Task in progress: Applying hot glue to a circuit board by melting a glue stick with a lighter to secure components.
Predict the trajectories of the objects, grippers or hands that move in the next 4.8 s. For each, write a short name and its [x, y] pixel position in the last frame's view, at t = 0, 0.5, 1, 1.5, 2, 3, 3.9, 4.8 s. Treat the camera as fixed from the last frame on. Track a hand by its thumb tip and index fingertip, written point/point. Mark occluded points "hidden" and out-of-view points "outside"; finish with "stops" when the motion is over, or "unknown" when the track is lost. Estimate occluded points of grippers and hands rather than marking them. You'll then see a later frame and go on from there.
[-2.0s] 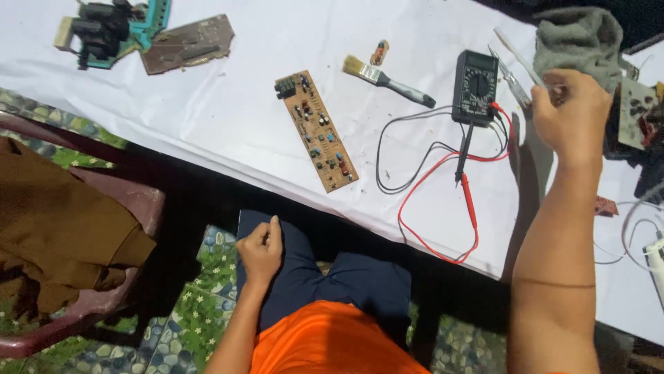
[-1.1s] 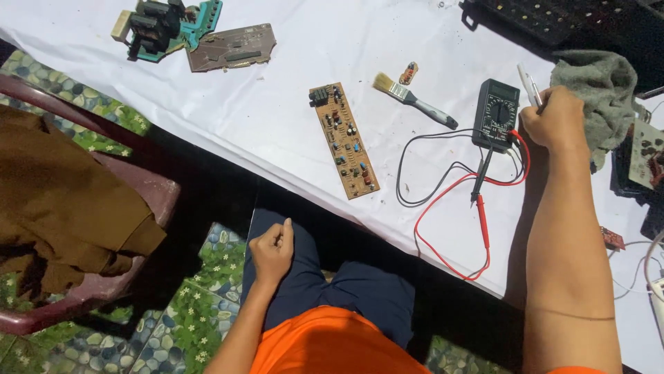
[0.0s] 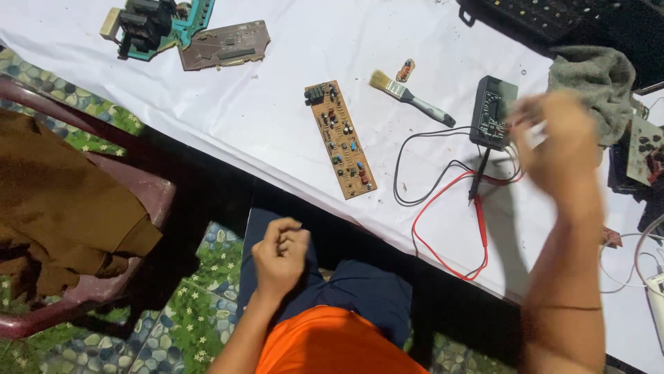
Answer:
translucent white glue stick: [535, 135] [365, 202] [332, 217] [305, 197] [313, 178] [255, 173] [258, 150] [252, 145]
clear plastic lighter: [582, 150] [582, 150] [542, 148] [497, 145] [447, 142] [375, 169] [354, 141] [354, 148]
clear-handled tester screwdriver: hidden [412, 213] [544, 144] [535, 142] stops
left hand: [301, 233]/[298, 230] [328, 200]/[343, 214] [269, 198]/[308, 225] [239, 185]/[281, 207] [243, 167]/[277, 182] [242, 142]/[275, 169] [242, 121]/[273, 149] [234, 121]/[266, 145]
right hand: [520, 123]/[516, 114] [406, 215]/[398, 198] [544, 129]/[553, 126] [570, 133]/[574, 150] [419, 154]/[420, 115] [351, 174]/[351, 152] [358, 146]/[338, 132] [351, 159]/[341, 140]

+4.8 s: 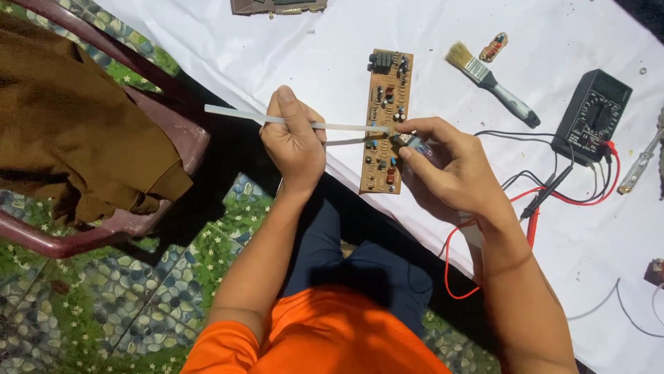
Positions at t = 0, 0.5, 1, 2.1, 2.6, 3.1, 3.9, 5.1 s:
right hand: [405, 155]/[398, 130] [406, 154]/[408, 133] [403, 154]/[408, 123] [400, 158]/[412, 132] stops

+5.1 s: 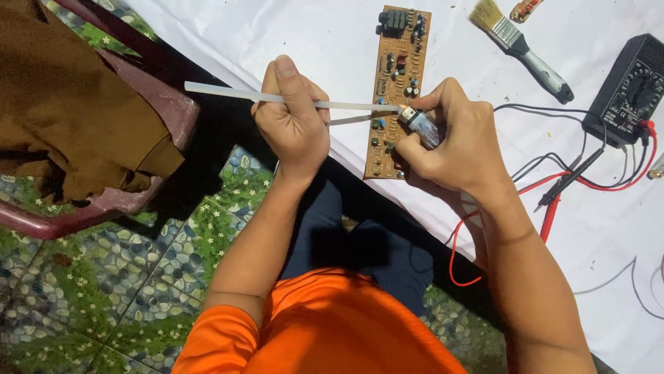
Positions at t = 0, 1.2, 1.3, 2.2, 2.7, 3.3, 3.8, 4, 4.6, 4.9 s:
translucent white glue stick: [293, 101] [291, 102] [290, 102] [290, 102] [290, 103] [288, 102] [286, 101] [285, 99] [286, 96] [279, 77]
clear plastic lighter: [420, 126] [419, 125] [419, 125] [420, 125] [421, 125] [424, 126] [426, 125] [427, 125] [430, 123] [445, 113]
left hand: [284, 69]/[319, 99] [282, 69]/[319, 102] [283, 69]/[320, 101] [281, 70]/[319, 101] [283, 70]/[321, 100] [278, 69]/[317, 99] [275, 67]/[314, 100] [273, 65]/[315, 99] [277, 61]/[317, 99] [279, 42]/[315, 74]
right hand: [415, 137]/[421, 114] [415, 137]/[422, 113] [416, 138]/[421, 113] [415, 137]/[422, 115] [414, 137]/[421, 114] [415, 136]/[424, 113] [416, 135]/[427, 111] [417, 135]/[427, 112] [425, 132]/[434, 86] [440, 121]/[455, 70]

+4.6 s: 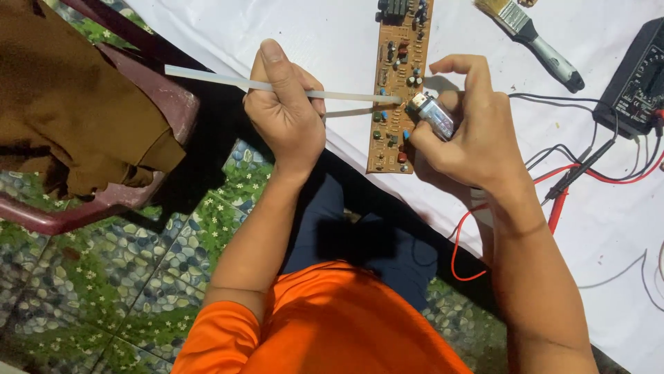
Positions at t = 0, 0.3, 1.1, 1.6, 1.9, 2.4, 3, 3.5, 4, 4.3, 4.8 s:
translucent white glue stick: [282, 89] [273, 69] [302, 16] [406, 37] [429, 38] [466, 40] [506, 43] [520, 36] [510, 37] [497, 38] [495, 44]
clear plastic lighter: [433, 115] [448, 104] [460, 96] [460, 95] [483, 77] [497, 71] [514, 63] [514, 52] [507, 51] [496, 52] [464, 63]
left hand: [271, 53]/[315, 91] [271, 32]/[312, 65] outside/[337, 30] outside/[396, 2] unknown
right hand: [427, 125]/[437, 76] [443, 113]/[459, 59] [453, 106]/[472, 52] [454, 106]/[472, 52] [466, 82]/[487, 48] [511, 54]/[529, 46] [486, 45]/[486, 48] [496, 36]/[499, 43] [485, 35]/[490, 41] [475, 37]/[479, 42] [430, 48]/[436, 51]

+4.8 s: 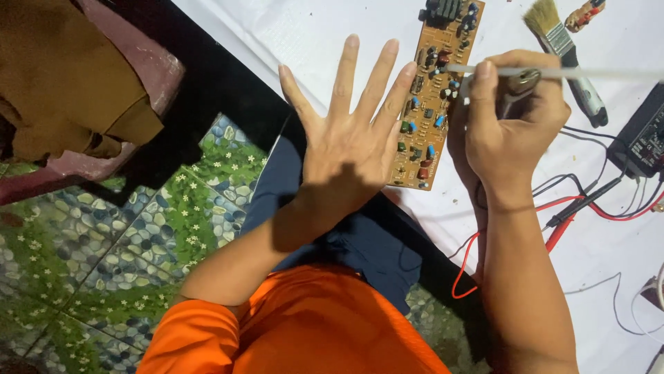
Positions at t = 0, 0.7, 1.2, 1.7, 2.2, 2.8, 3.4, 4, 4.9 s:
translucent white glue stick: [560, 73] [560, 83] [556, 81] [560, 70] [556, 82] [555, 90] [556, 86] [556, 76] [569, 57]
clear plastic lighter: [520, 86] [508, 92] [510, 90] [504, 83] [486, 92] [502, 98] [516, 91] [511, 76] [509, 68]
left hand: [401, 114]/[415, 61] [399, 117]/[416, 61] [398, 118]/[415, 61] [404, 124]/[415, 61] stops
right hand: [485, 63]/[489, 67] [481, 69]/[481, 83] [480, 71]/[473, 92] [473, 68]/[469, 81] [465, 72]/[464, 77] [467, 76]/[466, 73] [475, 73]/[474, 67] [477, 49]/[472, 62] [480, 42]/[510, 96]

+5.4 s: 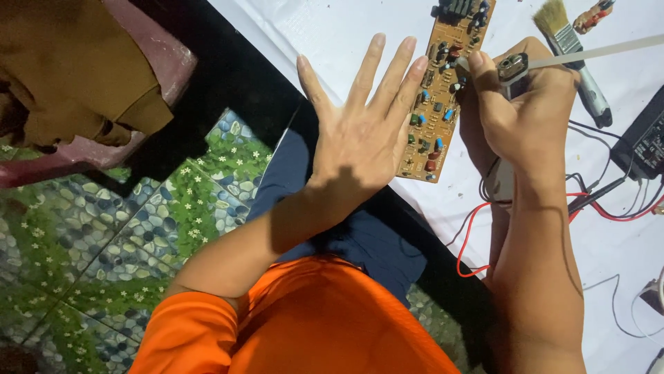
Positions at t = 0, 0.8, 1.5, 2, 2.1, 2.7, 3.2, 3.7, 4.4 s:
translucent white glue stick: [576, 57] [575, 56] [578, 47] [598, 48] [600, 51] [599, 36] [663, 43] [587, 18] [582, 54]
clear plastic lighter: [514, 72] [517, 72] [538, 50] [560, 48] [555, 50] [558, 46] [637, 48] [608, 96] [658, 109]
left hand: [413, 116]/[426, 54] [413, 119]/[425, 54] [412, 120]/[426, 54] [413, 115]/[425, 57] [420, 114]/[416, 57] [455, 130]/[441, 56] [455, 132]/[440, 58] [457, 131]/[429, 54] [457, 132]/[429, 53]
right hand: [477, 53]/[511, 95] [479, 51]/[497, 92] [502, 24]/[506, 87] [521, 23]/[502, 67] [517, 25]/[501, 69] [513, 23]/[504, 37] [582, 20]/[563, 57] [573, 82]/[594, 113] [613, 89]/[634, 68]

